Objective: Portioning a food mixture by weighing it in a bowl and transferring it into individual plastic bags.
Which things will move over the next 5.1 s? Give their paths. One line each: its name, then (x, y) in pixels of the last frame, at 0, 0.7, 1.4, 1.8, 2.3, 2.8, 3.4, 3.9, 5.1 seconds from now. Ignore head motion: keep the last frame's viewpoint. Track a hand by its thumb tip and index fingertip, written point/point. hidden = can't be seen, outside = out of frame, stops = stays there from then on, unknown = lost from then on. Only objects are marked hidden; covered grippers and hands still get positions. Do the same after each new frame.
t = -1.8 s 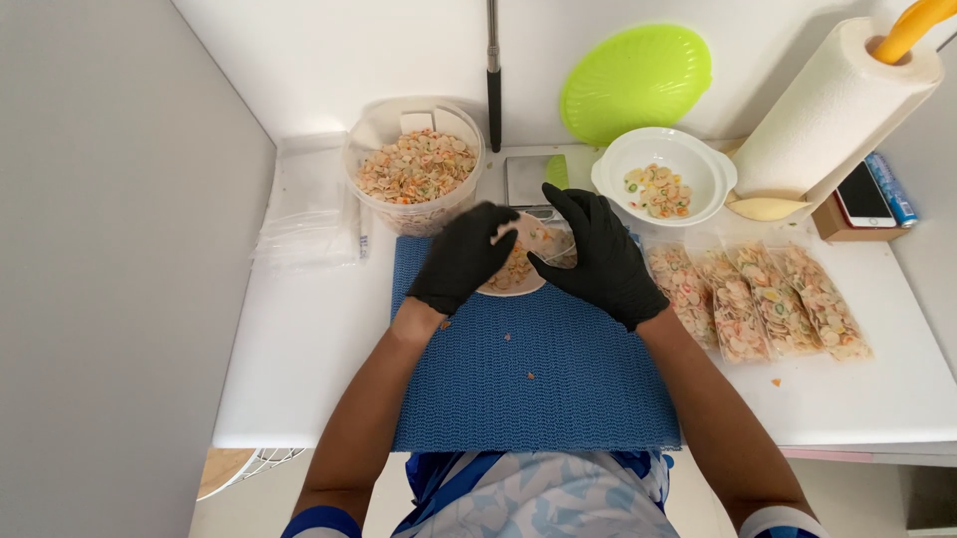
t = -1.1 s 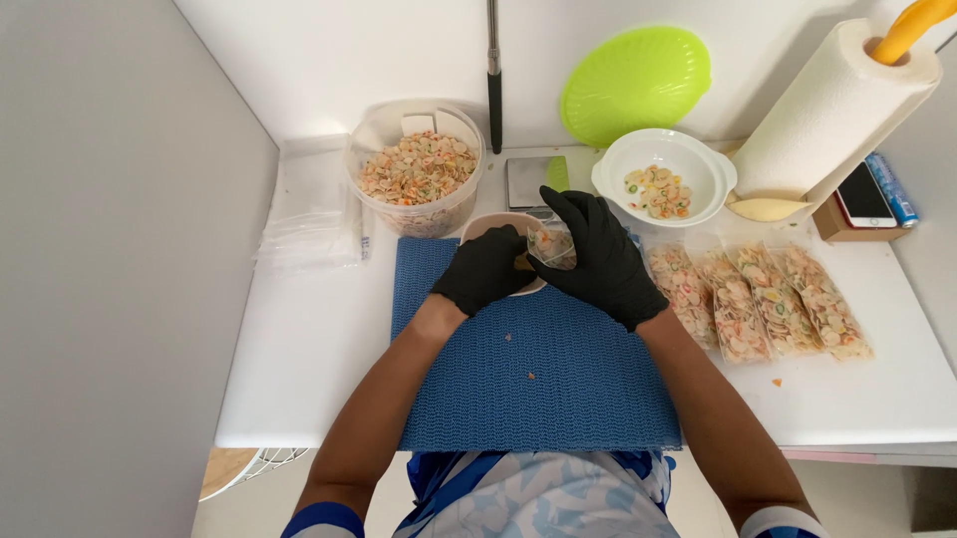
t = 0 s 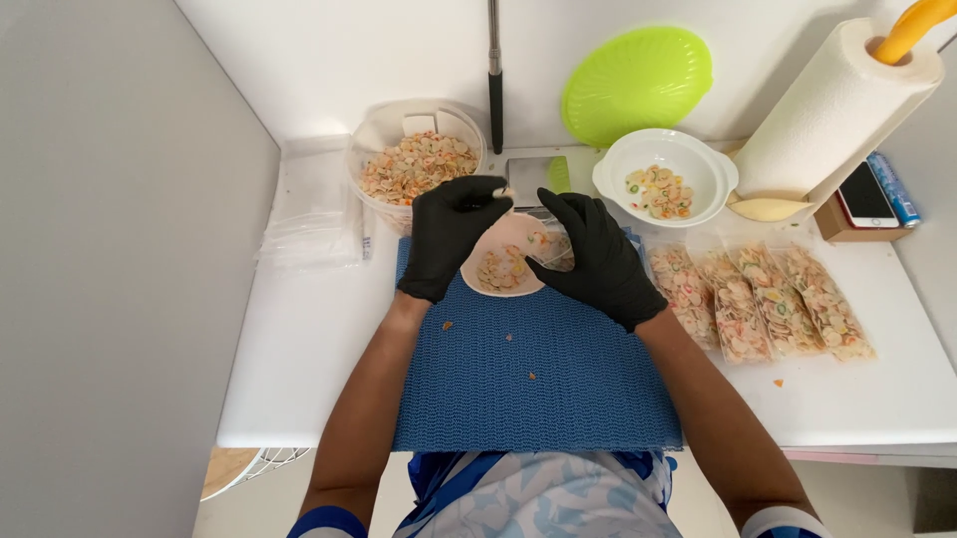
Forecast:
left hand: (512, 198)/(505, 177) (543, 233)/(548, 216) (514, 247)/(513, 230) (524, 261)/(522, 245) (518, 277)/(510, 265) (512, 254)/(510, 243) (521, 232)/(524, 214) (542, 233)/(543, 219) (546, 221)/(542, 211)

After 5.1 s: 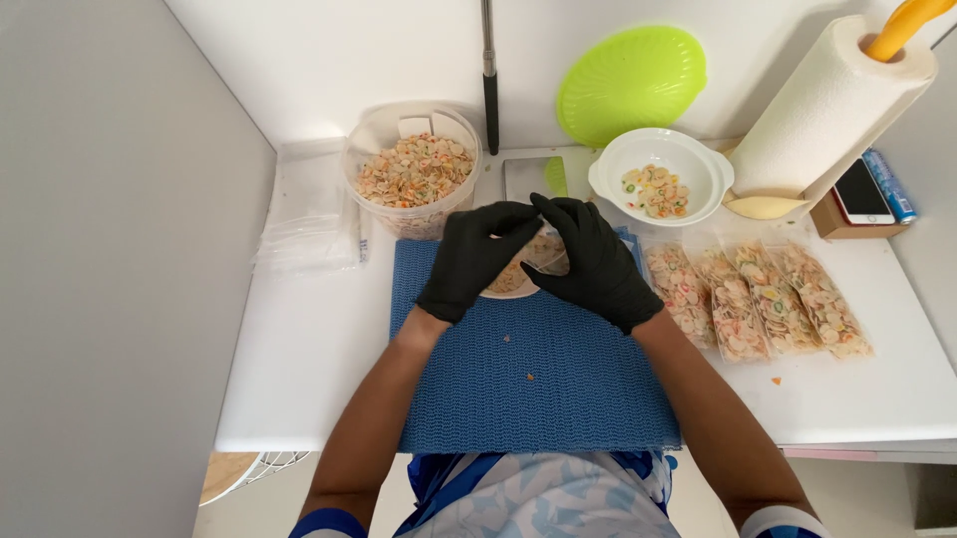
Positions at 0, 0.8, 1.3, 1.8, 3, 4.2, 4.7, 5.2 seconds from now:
pink bowl: (508, 269) (508, 269) (508, 269) (508, 269) (508, 269) (506, 252) (509, 213) (527, 132)
clear plastic bag of food mixture: (547, 251) (548, 249) (546, 251) (548, 257) (550, 248) (570, 241) (582, 231) (537, 242)
left hand: (543, 222)/(539, 213) (511, 271)/(516, 260) (496, 250)/(504, 244) (535, 246)/(547, 238) (509, 244)/(512, 237) (484, 239)/(466, 250) (470, 179)/(477, 182) (487, 110)/(490, 68)
right hand: (518, 269)/(534, 197) (519, 266)/(533, 194) (517, 268)/(534, 199) (514, 256)/(540, 194) (520, 261)/(538, 194) (523, 251)/(568, 182) (538, 244)/(594, 172) (502, 228)/(588, 156)

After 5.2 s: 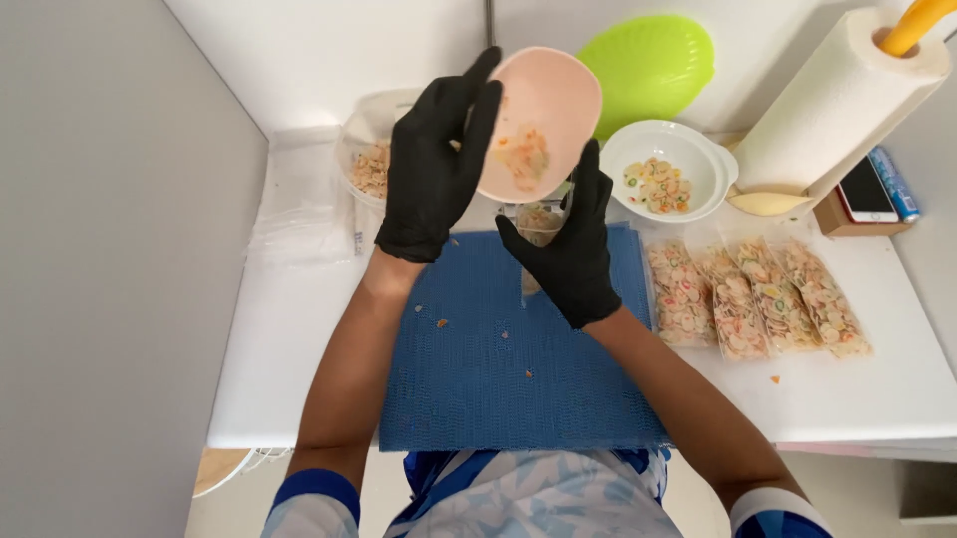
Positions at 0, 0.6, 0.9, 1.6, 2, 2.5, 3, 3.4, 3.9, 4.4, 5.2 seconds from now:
pink bowl: (535, 124) (560, 142) (558, 140) (556, 138) (547, 136) (550, 134) (546, 116) (527, 136) (545, 158) (550, 156) (541, 154)
clear plastic bag of food mixture: (538, 236) (541, 243) (542, 240) (544, 238) (543, 239) (545, 239) (545, 240) (613, 214) (633, 208) (614, 218) (531, 242)
left hand: (489, 99)/(493, 53) (522, 142)/(533, 86) (519, 143)/(532, 86) (511, 133)/(521, 77) (502, 128)/(512, 74) (498, 119)/(510, 69) (508, 111)/(506, 57) (475, 117)/(469, 82) (518, 142)/(514, 136) (515, 145)/(504, 115) (524, 230)/(517, 189)
right hand: (501, 221)/(592, 148) (506, 221)/(551, 163) (508, 224)/(548, 171) (513, 226)/(552, 188) (507, 223)/(586, 131) (510, 222)/(562, 140) (519, 221)/(543, 166) (594, 179)/(667, 121) (613, 180)/(686, 123) (575, 188)/(660, 130) (542, 213)/(601, 130)

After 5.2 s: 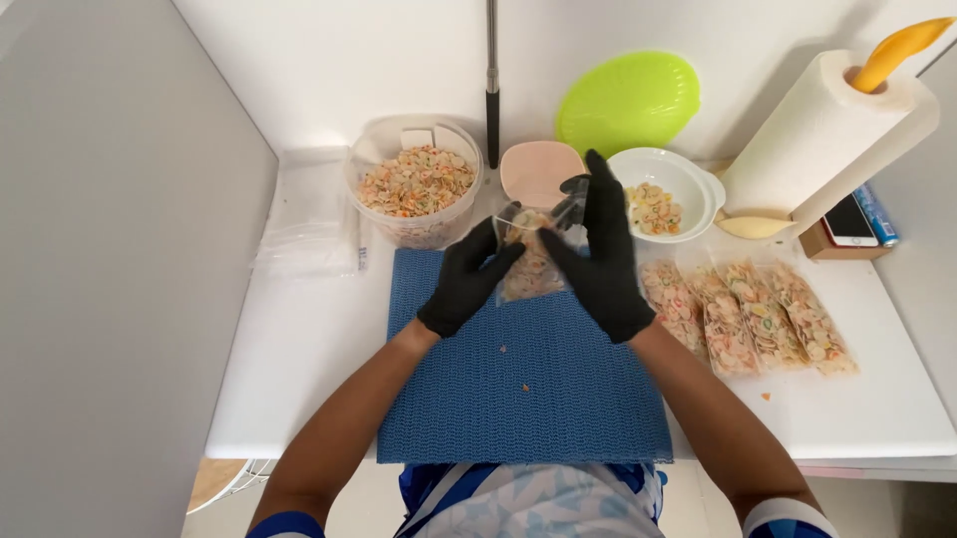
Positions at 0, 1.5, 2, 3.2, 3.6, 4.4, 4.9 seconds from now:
clear plastic bag of food mixture: (531, 257) (514, 258) (513, 269) (564, 238) (580, 257) (568, 274) (868, 280)
left hand: (524, 246)/(517, 208) (489, 227)/(477, 221) (498, 227)/(491, 220) (490, 234)/(495, 209) (542, 303)/(546, 237) (563, 299)/(564, 289) (548, 291)/(571, 271)
right hand: (542, 229)/(597, 153) (551, 227)/(563, 226) (539, 234)/(550, 222) (610, 183)/(615, 189) (626, 201)/(630, 197) (529, 321)/(606, 231) (852, 310)/(896, 238)

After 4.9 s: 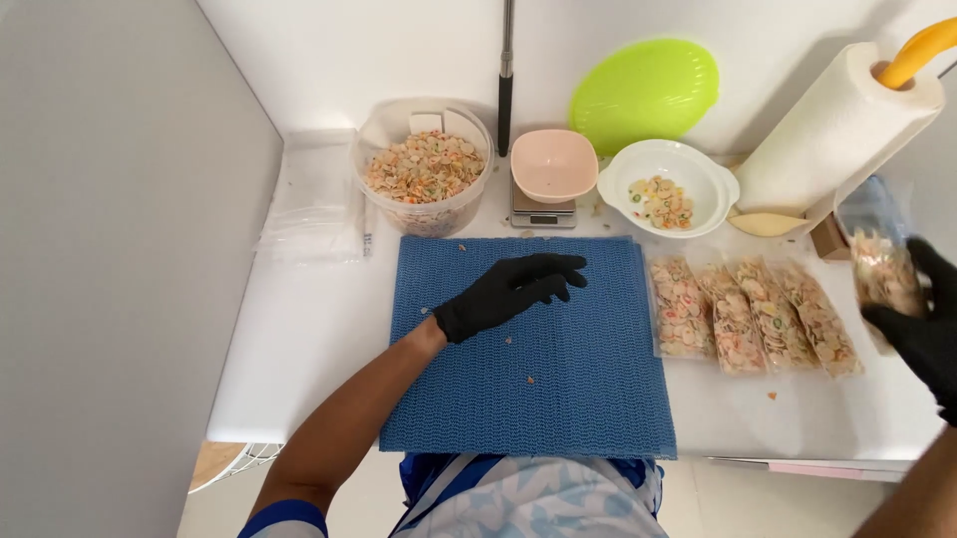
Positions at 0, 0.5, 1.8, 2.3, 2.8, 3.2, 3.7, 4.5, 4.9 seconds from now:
clear plastic bag of food mixture: (885, 281) (849, 321) (870, 333) stops
left hand: (561, 283)/(584, 263) (562, 286)/(586, 269) (527, 242)/(520, 216) (530, 240)/(516, 219) (532, 241)/(515, 229) (567, 300)/(544, 297) (567, 301)/(543, 297) (569, 300)/(545, 298) (559, 353)/(528, 325)
right hand: (865, 311)/(914, 240) (829, 319)/(855, 296) (537, 330)/(538, 315) (532, 330)/(529, 310) (543, 309)/(541, 295) (591, 220)/(604, 209) (598, 201)/(593, 178) (579, 195)/(581, 180) (553, 278)/(574, 293)

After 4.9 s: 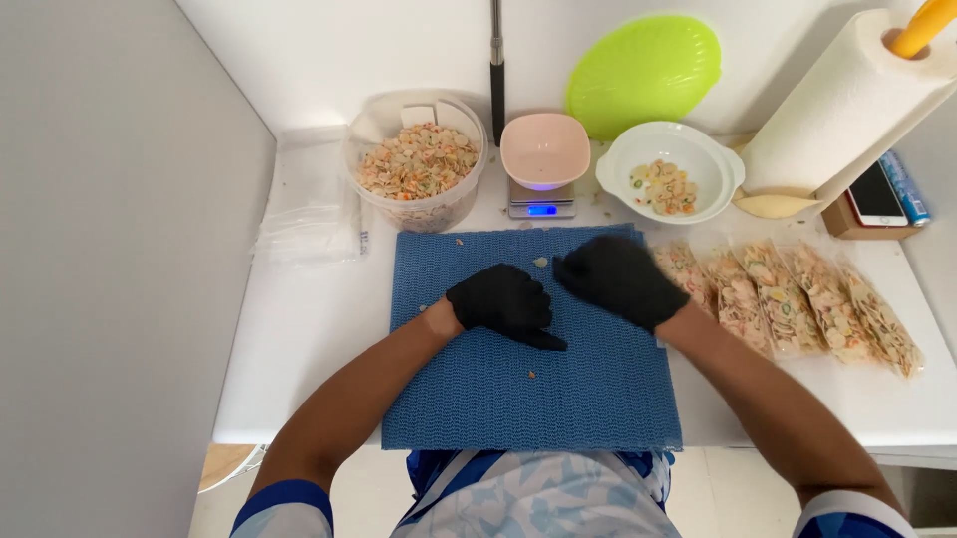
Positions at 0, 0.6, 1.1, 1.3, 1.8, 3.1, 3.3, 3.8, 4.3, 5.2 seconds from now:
handful of colorful food flakes: hidden hidden hidden hidden hidden (416, 128) (418, 139) (460, 75) (568, 115) (545, 159)
left hand: (560, 347)/(528, 319) (511, 202)/(511, 186) (438, 191)/(438, 171) (425, 142)/(423, 130) (452, 196)/(438, 143) (425, 153)/(425, 116) (420, 163)/(423, 126) (468, 108)/(470, 74) (565, 138)/(576, 106) (563, 125)/(567, 121)
right hand: (552, 271)/(574, 285) (527, 294)/(548, 305) (528, 288)/(553, 312) (529, 292)/(557, 318) (528, 288)/(555, 314) stops

